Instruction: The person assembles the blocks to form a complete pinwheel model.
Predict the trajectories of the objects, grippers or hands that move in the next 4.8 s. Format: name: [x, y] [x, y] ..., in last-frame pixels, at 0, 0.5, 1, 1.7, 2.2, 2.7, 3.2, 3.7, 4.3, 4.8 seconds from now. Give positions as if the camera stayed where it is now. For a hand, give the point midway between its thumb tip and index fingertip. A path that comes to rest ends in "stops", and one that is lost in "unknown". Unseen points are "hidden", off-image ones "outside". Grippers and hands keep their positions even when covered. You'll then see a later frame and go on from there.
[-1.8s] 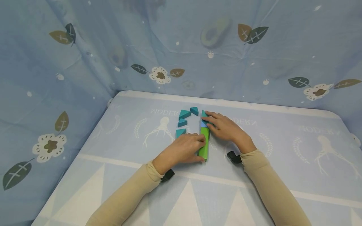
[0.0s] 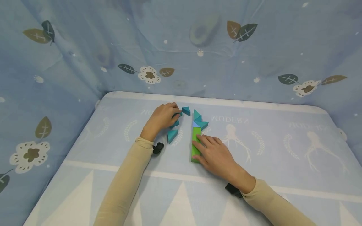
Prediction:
teal triangular block: [186, 111] [186, 111] [188, 111] [189, 113] [190, 115] [191, 117] stops
teal triangular block: [178, 115] hidden hidden hidden hidden hidden [169, 113] stops
left hand: [179, 115] [175, 112] [187, 115] [188, 117] [188, 117] [188, 117] [190, 119] stops

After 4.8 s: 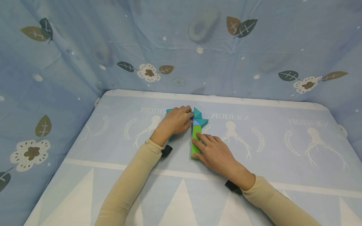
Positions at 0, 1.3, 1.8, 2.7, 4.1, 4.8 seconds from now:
teal triangular block: [169, 111] [169, 111] [172, 113] [176, 116] [186, 118] [187, 117]
teal triangular block: hidden [174, 121] [167, 128] stops
left hand: [192, 119] [173, 120] [167, 119] [171, 116] [180, 117] [182, 117]

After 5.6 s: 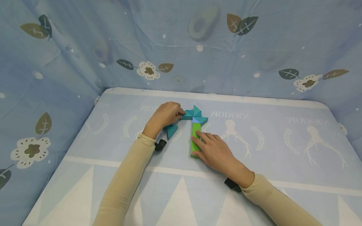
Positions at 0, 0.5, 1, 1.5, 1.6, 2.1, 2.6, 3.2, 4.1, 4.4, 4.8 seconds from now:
teal triangular block: [166, 127] [166, 127] [166, 127] [168, 125] [167, 125] [171, 122] [179, 121] [180, 121] [184, 122] [185, 122] [187, 121]
left hand: [182, 116] [181, 113] [182, 111] [163, 124] [163, 126] [166, 123] [173, 123] [177, 124] [180, 124] [181, 125] [184, 125]

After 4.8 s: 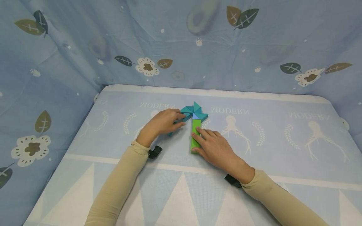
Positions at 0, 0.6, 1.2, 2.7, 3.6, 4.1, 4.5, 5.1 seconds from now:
teal triangular block: [170, 134] [170, 134] [170, 134] [170, 134] [173, 128] [180, 127] [180, 127] [185, 125]
left hand: [184, 122] [185, 122] [186, 121] [182, 118] [167, 131] [173, 132] [173, 132] [178, 132]

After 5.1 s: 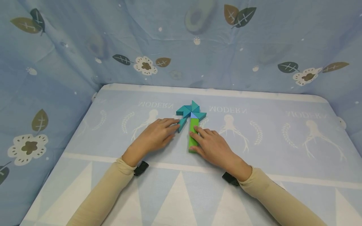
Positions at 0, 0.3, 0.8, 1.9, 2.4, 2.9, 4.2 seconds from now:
teal triangular block: [182, 124] [184, 124] [186, 123] [188, 119] [188, 118] [188, 118] hidden
left hand: [176, 131] [177, 132] [180, 132] [185, 130] stops

